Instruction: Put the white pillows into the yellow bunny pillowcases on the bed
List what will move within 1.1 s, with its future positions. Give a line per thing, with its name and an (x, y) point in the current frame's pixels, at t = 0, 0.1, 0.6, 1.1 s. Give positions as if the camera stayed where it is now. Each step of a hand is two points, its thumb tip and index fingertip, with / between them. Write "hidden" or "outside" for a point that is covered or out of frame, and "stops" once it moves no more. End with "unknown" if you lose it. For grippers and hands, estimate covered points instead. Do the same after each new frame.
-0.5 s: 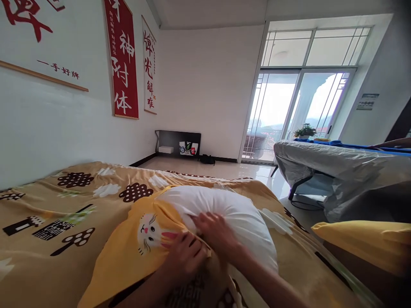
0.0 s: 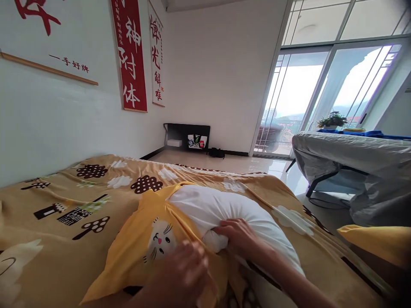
white pillow: (234, 222) (241, 226) (245, 230) (236, 232)
yellow bunny pillowcase: (153, 246) (148, 247) (150, 255) (147, 231)
left hand: (204, 269)/(207, 264) (205, 255)/(201, 245) (246, 291)/(233, 276) (196, 214)/(196, 200)
right hand: (229, 240)/(215, 239) (233, 244)/(215, 242) (234, 246)/(220, 248) (242, 283)/(223, 269)

